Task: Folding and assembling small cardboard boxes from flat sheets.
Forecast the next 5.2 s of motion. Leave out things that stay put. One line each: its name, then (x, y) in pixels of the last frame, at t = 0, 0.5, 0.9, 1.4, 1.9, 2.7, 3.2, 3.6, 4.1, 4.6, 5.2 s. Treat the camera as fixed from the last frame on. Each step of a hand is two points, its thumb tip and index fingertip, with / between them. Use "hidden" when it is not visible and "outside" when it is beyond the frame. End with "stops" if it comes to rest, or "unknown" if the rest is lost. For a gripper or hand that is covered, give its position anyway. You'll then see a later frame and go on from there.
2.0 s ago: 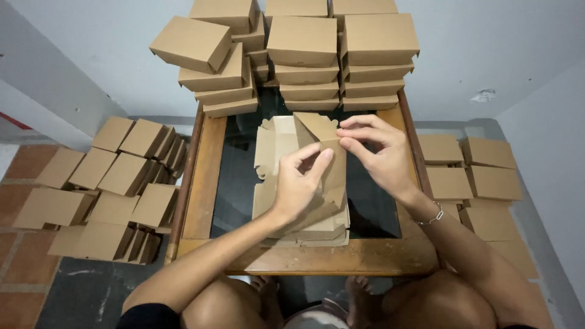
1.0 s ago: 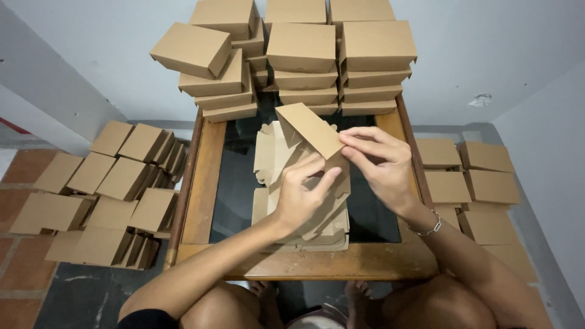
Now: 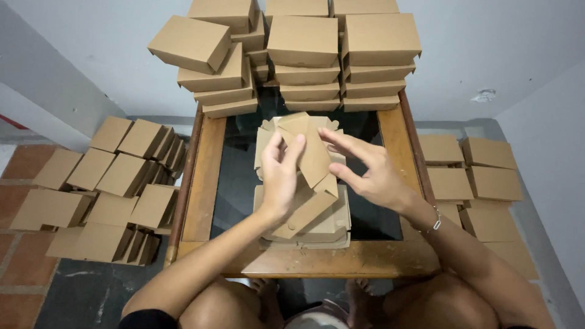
partly folded brown cardboard box: (308, 174) (312, 170) (316, 170) (318, 168) (311, 152) (309, 139) (307, 125) (311, 130) (312, 138) (312, 144) (302, 145)
left hand: (303, 137)/(304, 127) (293, 132)/(288, 118) (307, 149)/(293, 127) (303, 147)/(287, 124) (318, 147)/(316, 132) (330, 151)/(333, 147) (329, 158)/(331, 140) (326, 156)/(324, 147) (330, 154)/(325, 142) (327, 156)/(325, 143) (326, 161)/(322, 143)
right hand: (329, 166)/(323, 130) (324, 184)/(324, 144) (338, 161)/(334, 140) (343, 150)/(339, 136) (339, 155)/(342, 127) (338, 154)/(342, 136) (340, 147)/(349, 140) (338, 146)/(348, 140) (342, 143)/(353, 138) (351, 138)/(353, 127) (334, 157)/(345, 145)

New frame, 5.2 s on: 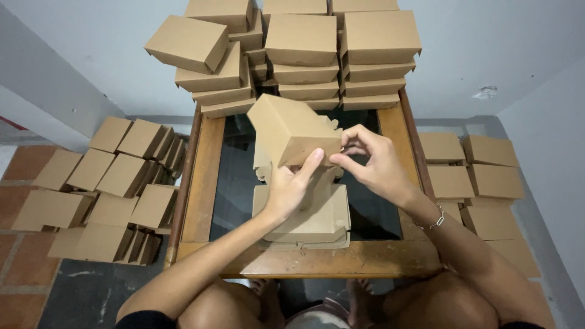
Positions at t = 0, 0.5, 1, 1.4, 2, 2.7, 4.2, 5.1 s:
partly folded brown cardboard box: (298, 144) (302, 144) (305, 151) (303, 145) (312, 165) (304, 164) (307, 156) (304, 162)
left hand: (323, 160)/(319, 143) (323, 153)/(325, 148) (311, 148)/(320, 145) (322, 155)/(321, 149) (318, 188)/(328, 182) (320, 159)/(323, 161) (318, 167)/(320, 142) (324, 174)/(322, 149)
right hand: (330, 156)/(342, 144) (333, 152)/(348, 165) (331, 155)/(348, 170) (326, 170)/(343, 172) (353, 136)/(346, 131) (321, 166)/(321, 143) (326, 168)/(325, 137) (330, 161)/(320, 139)

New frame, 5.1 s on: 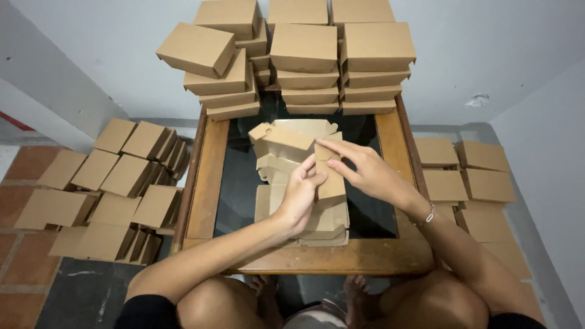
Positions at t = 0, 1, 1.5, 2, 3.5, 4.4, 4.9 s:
partly folded brown cardboard box: (304, 163) (299, 153) (280, 158) (285, 166) (307, 159) stops
left hand: (323, 174)/(322, 151) (324, 160)/(311, 149) (294, 191)/(312, 172) (327, 192)/(328, 172) (330, 163)/(317, 156) (330, 171)/(319, 155) (329, 173)/(325, 162)
right hand: (329, 161)/(320, 141) (343, 147)/(345, 154) (337, 157)/(335, 163) (333, 162)/(337, 159) (337, 154)/(342, 155) (345, 142)/(339, 136) (333, 154)/(335, 147)

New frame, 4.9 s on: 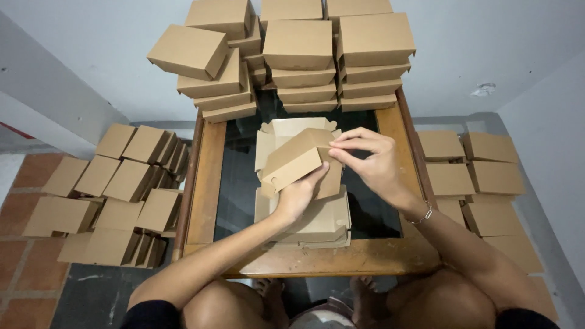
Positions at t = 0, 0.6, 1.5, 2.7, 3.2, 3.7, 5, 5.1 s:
partly folded brown cardboard box: (302, 161) (292, 171) (299, 148) (285, 156) (286, 151) (288, 155) (300, 159) (300, 161)
left hand: (327, 170)/(322, 160) (323, 151)/(304, 150) (323, 169)/(315, 151) (296, 140)/(292, 134) (315, 160)/(303, 149) (312, 176)/(308, 177) (307, 145)/(310, 148) (307, 148)/(313, 148)
right hand: (329, 151)/(330, 144) (323, 164)/(322, 143) (319, 185)/(337, 111) (316, 171)/(315, 138) (328, 152)/(321, 144) (327, 154)/(325, 135) (331, 146)/(327, 140) (329, 147)/(324, 141)

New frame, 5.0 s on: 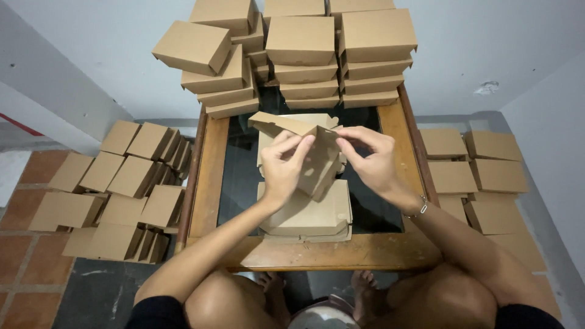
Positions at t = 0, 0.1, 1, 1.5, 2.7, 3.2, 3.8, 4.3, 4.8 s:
partly folded brown cardboard box: (304, 152) (304, 154) (298, 163) (297, 163) (294, 163) (291, 165) (284, 121) (291, 144) (292, 155)
left hand: (311, 138)/(315, 141) (312, 141)/(318, 141) (325, 153)/(323, 151) (323, 155)/(321, 151) (345, 176)/(329, 139) (335, 163)/(326, 139) (314, 140)/(318, 135) (318, 163)/(319, 158) (318, 187)/(319, 161)
right hand: (336, 139)/(332, 132) (334, 140)/(330, 133) (334, 144)/(331, 141) (332, 148)/(330, 143) (333, 147)/(333, 139) (328, 151)/(327, 142) (335, 145)/(325, 139) (333, 165)/(331, 158) (332, 170)/(323, 157)

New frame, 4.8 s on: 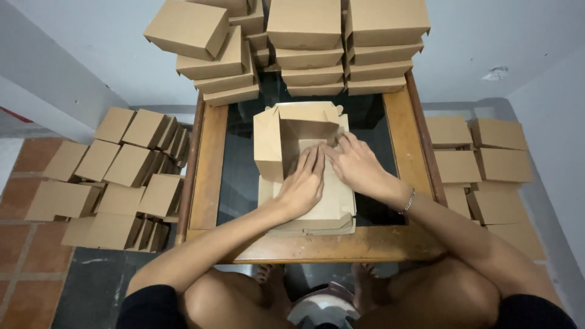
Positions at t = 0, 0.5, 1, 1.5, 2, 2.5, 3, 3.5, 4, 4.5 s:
left hand: (319, 178)/(320, 151) (319, 178)/(321, 152) (323, 177)/(323, 153) (325, 177)/(323, 153) (327, 179)/(323, 164) (336, 182)/(333, 177) (330, 148)/(328, 140) (304, 132)/(317, 138) (303, 133)/(312, 141) (313, 136)/(320, 137)
right hand: (333, 160)/(324, 147) (327, 157)/(321, 145) (327, 157)/(322, 144) (325, 158)/(324, 149) (339, 160)/(341, 144) (349, 140)/(350, 119) (340, 139)/(338, 122) (340, 144)/(332, 136) (340, 153)/(336, 144) (335, 144)/(333, 127)

